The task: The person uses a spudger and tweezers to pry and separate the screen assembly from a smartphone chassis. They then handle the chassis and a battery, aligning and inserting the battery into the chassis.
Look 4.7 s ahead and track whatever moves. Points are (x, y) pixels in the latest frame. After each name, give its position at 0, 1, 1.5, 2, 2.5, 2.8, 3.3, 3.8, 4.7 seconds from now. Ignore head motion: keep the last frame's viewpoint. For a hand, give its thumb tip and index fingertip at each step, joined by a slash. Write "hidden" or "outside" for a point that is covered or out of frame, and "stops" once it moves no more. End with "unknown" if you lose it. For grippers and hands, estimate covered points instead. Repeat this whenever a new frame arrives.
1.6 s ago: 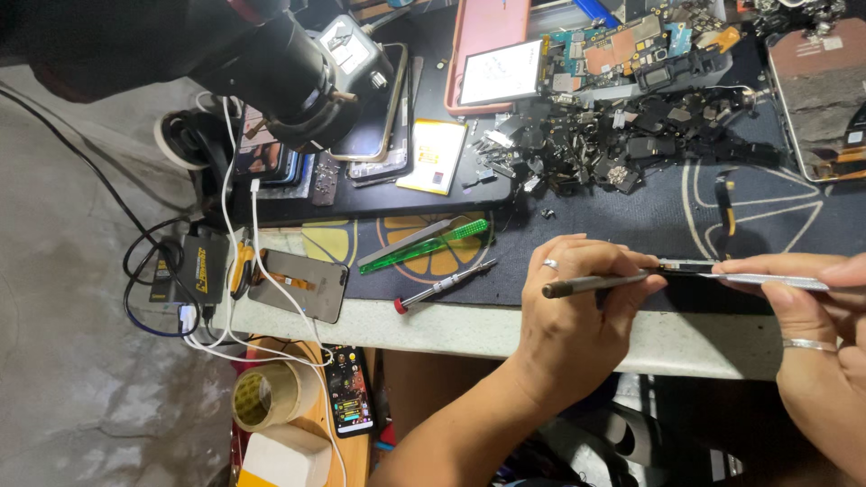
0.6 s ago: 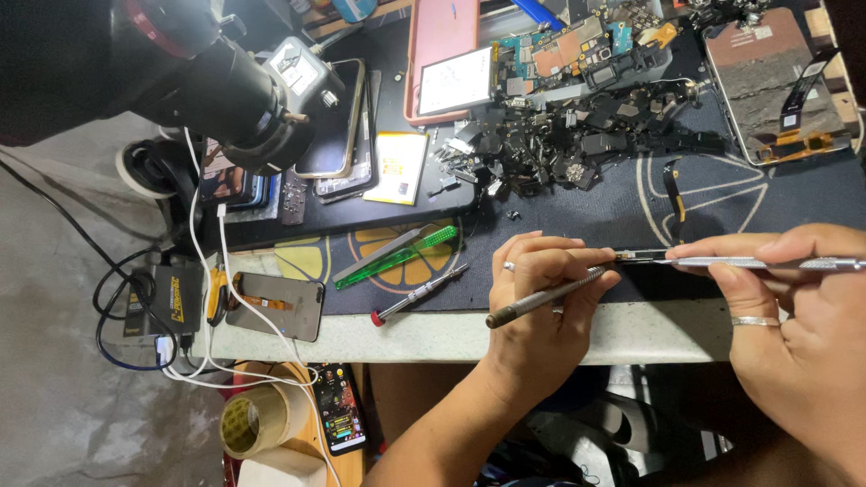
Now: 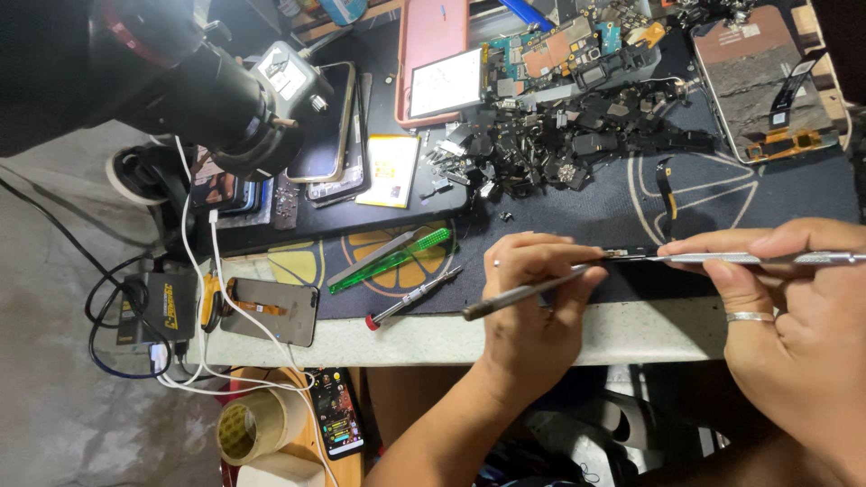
thin smartphone chassis with screen: (631, 254) (593, 257) (590, 258) (610, 256) (639, 259) (620, 255) (607, 255) (607, 257) (616, 260)
dark-ended metal pry tool: (528, 291) (460, 252) (461, 250) (487, 275) (546, 298) (476, 304) (445, 306) (423, 254) (485, 287)
long silver spudger: (765, 258) (720, 256) (713, 257) (763, 253) (771, 262) (771, 258) (751, 258) (746, 262) (772, 259)
left hand: (598, 270)/(571, 263) (528, 259)/(485, 240) (529, 261)/(489, 243) (557, 266)/(519, 258) (619, 279)/(588, 273) (550, 278)/(523, 276) (512, 278)/(480, 277) (502, 264)/(463, 242) (552, 275)/(519, 265)
right hand: (719, 255)/(724, 250) (706, 237)/(671, 262) (706, 236)/(667, 257) (730, 254)/(767, 227) (720, 257)/(764, 242) (730, 259)/(762, 238) (721, 253)/(688, 268) (721, 254)/(687, 264) (729, 263)/(766, 235)

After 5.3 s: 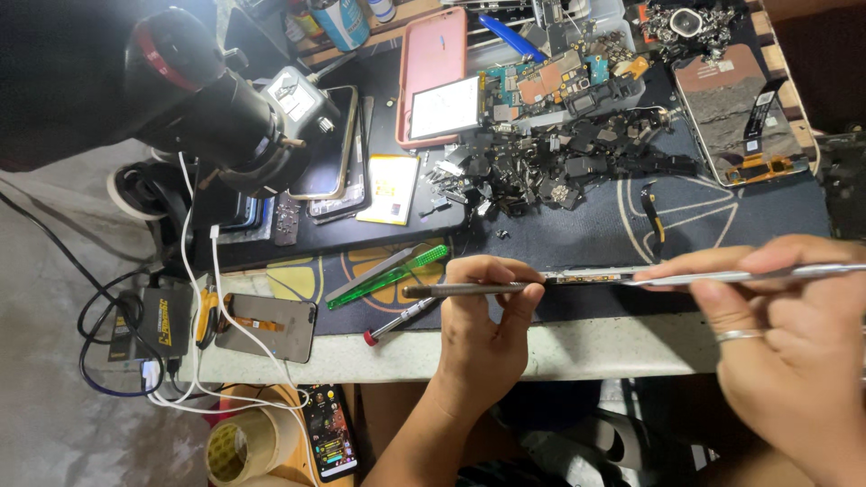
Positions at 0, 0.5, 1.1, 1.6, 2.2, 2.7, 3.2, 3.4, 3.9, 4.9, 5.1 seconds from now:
thin smartphone chassis with screen: (609, 275) (595, 274) (622, 275) (623, 274) (617, 273) (616, 273) (612, 270) (613, 268) (603, 229) (636, 201) (632, 227)
dark-ended metal pry tool: (468, 289) (462, 286) (462, 281) (450, 293) (423, 289) (425, 284) (428, 283) (429, 284) (440, 261) (494, 179) (499, 218)
long silver spudger: (758, 276) (676, 284) (650, 314) (631, 326) (629, 318) (630, 314) (644, 299) (646, 299) (782, 229) (796, 230) (789, 268)
left hand: (534, 284)/(505, 272) (529, 284)/(497, 272) (532, 282)/(497, 269) (517, 288)/(485, 278) (490, 288)/(455, 276) (488, 283)/(457, 270) (492, 281)/(462, 270) (492, 280)/(463, 269) (536, 250)/(495, 232) (600, 196)/(562, 129) (617, 223)/(579, 151)
right hand: (702, 278)/(713, 272) (627, 287)/(670, 264) (600, 306)/(614, 309) (596, 311)/(599, 307) (581, 307)/(596, 295) (580, 301)/(594, 290) (586, 294)/(595, 282) (590, 291)/(603, 278) (727, 242)/(757, 223) (735, 243)/(765, 222) (747, 264)/(769, 249)

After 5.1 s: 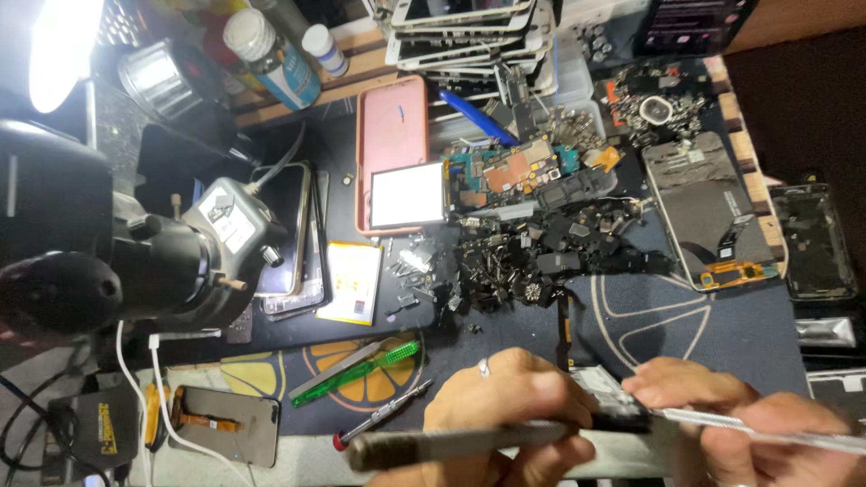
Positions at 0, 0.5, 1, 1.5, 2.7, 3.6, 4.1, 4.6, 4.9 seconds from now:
thin smartphone chassis with screen: (606, 399) (619, 405) (642, 417) (643, 440) (603, 443) (559, 439) (575, 444) (574, 451) (583, 453)
dark-ended metal pry tool: (460, 442) (499, 454) (527, 445) (539, 452) (483, 417) (454, 432) (445, 484) outside (504, 376)
long silver spudger: (765, 433) (766, 461) outside outside outside (692, 403) (788, 485) outside outside
left hand: (591, 443)/(548, 375) (601, 470)/(589, 399) (639, 469)/(614, 393) (627, 474)/(612, 407) (564, 459)/(549, 408) (542, 459)/(515, 392) (551, 454)/(535, 405) outside/(568, 442) (555, 455)/(531, 366)
right hand: (722, 417)/(745, 408) (776, 465)/(698, 422) outside/(742, 449) outside/(718, 474) (700, 459)/(668, 425) (612, 417)/(604, 383) (674, 468)/(694, 411) (652, 467)/(680, 434) (659, 472)/(688, 436)

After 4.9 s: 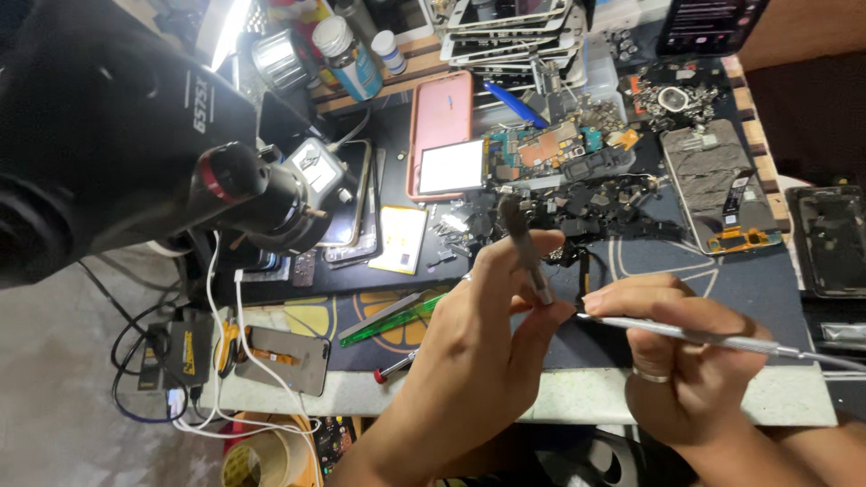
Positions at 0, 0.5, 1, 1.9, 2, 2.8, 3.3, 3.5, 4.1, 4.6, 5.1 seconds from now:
thin smartphone chassis with screen: (579, 308) (569, 315) (565, 318) (592, 315) (591, 316) (594, 328) (592, 336) (593, 334) (617, 310) (671, 311) (706, 329)
dark-ended metal pry tool: (525, 250) (503, 330) (489, 285) (496, 312) (495, 309) (521, 315) (483, 315) (492, 351) (480, 286) (526, 358) (560, 324)
long silver spudger: (717, 340) (705, 350) (711, 357) (737, 341) (735, 341) (740, 366) (749, 361) (752, 359) (767, 319) (792, 316) (833, 339)
left hand: (559, 309)/(544, 241) (551, 325)/(535, 286) (542, 316)/(527, 258) (564, 322)/(545, 276) (563, 321)/(543, 275) (580, 332)/(559, 297) (569, 340)/(540, 310) (567, 341)/(550, 322) (573, 311)/(540, 283) (635, 332)/(597, 322) (662, 344)/(615, 327)
right hand: (636, 328)/(656, 295) (631, 335)/(658, 304) (623, 340)/(649, 309) (661, 332)/(686, 304) (661, 333)/(685, 303) (652, 354)/(678, 325) (656, 358)/(678, 328) (661, 353)/(694, 328) (708, 323)/(750, 299) (813, 323)/(807, 296) outside/(824, 332)

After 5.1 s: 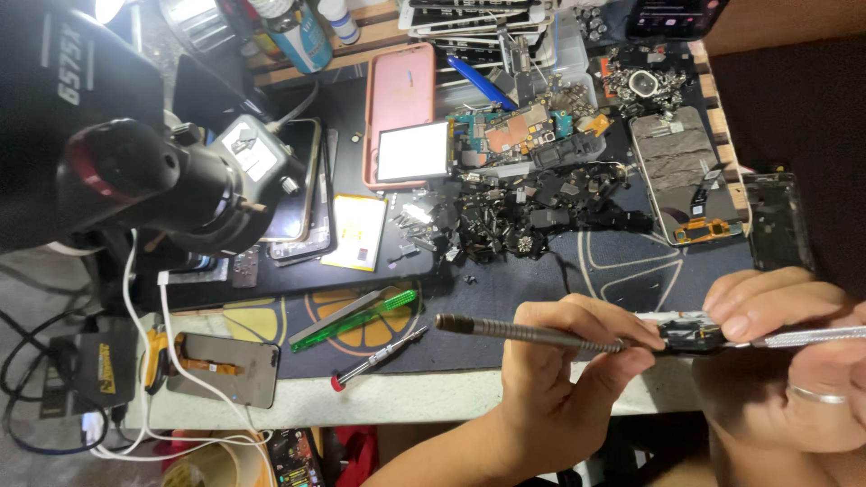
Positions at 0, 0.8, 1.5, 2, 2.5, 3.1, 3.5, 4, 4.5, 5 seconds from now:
thin smartphone chassis with screen: (683, 333) (671, 337) (673, 334) (671, 340) (675, 344) (683, 335) (601, 300) (583, 296) (578, 298) (572, 305)
dark-ended metal pry tool: (530, 334) (567, 440) (538, 431) (580, 460) (591, 463) (542, 431) (588, 390) (572, 271) (564, 266) (565, 295)
long silver spudger: (805, 338) (821, 374) (821, 365) (816, 372) (818, 376) (844, 342) (750, 283) (715, 272) (707, 292) (655, 321)
left hand: (640, 354)/(592, 338) (655, 389)/(621, 410) (645, 382)/(604, 390) (686, 416)/(636, 423) (683, 405)/(646, 407) (653, 367)/(628, 368) (582, 332)/(605, 316) (583, 299)/(570, 274) (577, 301)/(562, 278) (572, 309)/(565, 291)
right hand: (841, 352)/(795, 330) (815, 392)/(759, 376) (815, 388)/(768, 355) (717, 370)/(762, 350) (758, 374)/(751, 353) outside/(845, 320) (709, 294)/(708, 279) (676, 279)/(681, 269) (635, 303)/(656, 291) (600, 308)/(599, 300)

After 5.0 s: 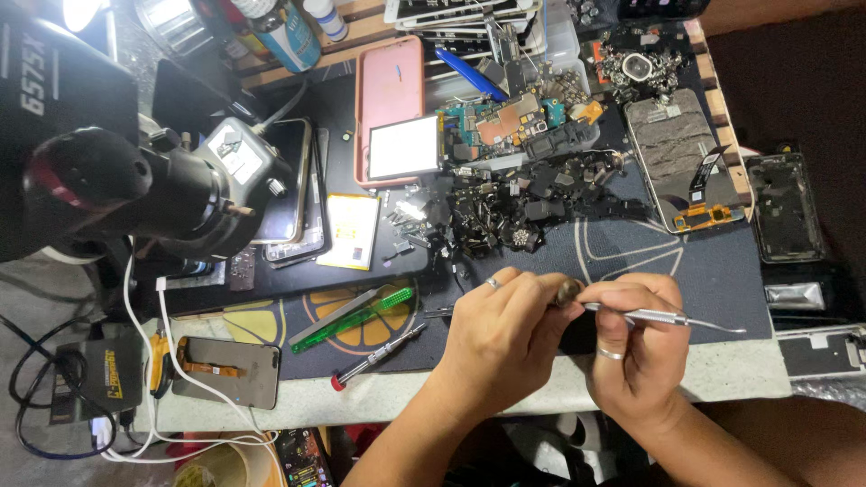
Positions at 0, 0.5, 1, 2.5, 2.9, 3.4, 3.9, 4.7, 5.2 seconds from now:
thin smartphone chassis with screen: (574, 302) (552, 300) (547, 302) (606, 298) (603, 298) (589, 300) (588, 305) (569, 310) (549, 307)
dark-ended metal pry tool: (566, 292) (498, 336) (483, 269) (571, 326) (555, 269) (518, 318) (518, 261) (530, 374) (463, 298)
long silver spudger: (660, 317) (660, 302) (647, 308) (703, 292) (702, 300) (701, 301) (698, 307) (663, 321) (659, 316)
left hand: (573, 306)/(565, 288) (537, 315)/(530, 303) (529, 302)/(513, 264) (594, 312)/(586, 289) (582, 299)/(579, 270) (564, 309)/(551, 291) (559, 296)/(549, 264) (551, 329)/(551, 311) (518, 304)/(501, 283)
right hand: (603, 304)/(602, 296) (600, 304)/(595, 294) (592, 304)/(586, 293) (650, 306)/(661, 280) (649, 304)/(660, 293) (652, 307)/(672, 291) (646, 307)/(659, 298) (604, 312)/(592, 303) (601, 304)/(605, 297)

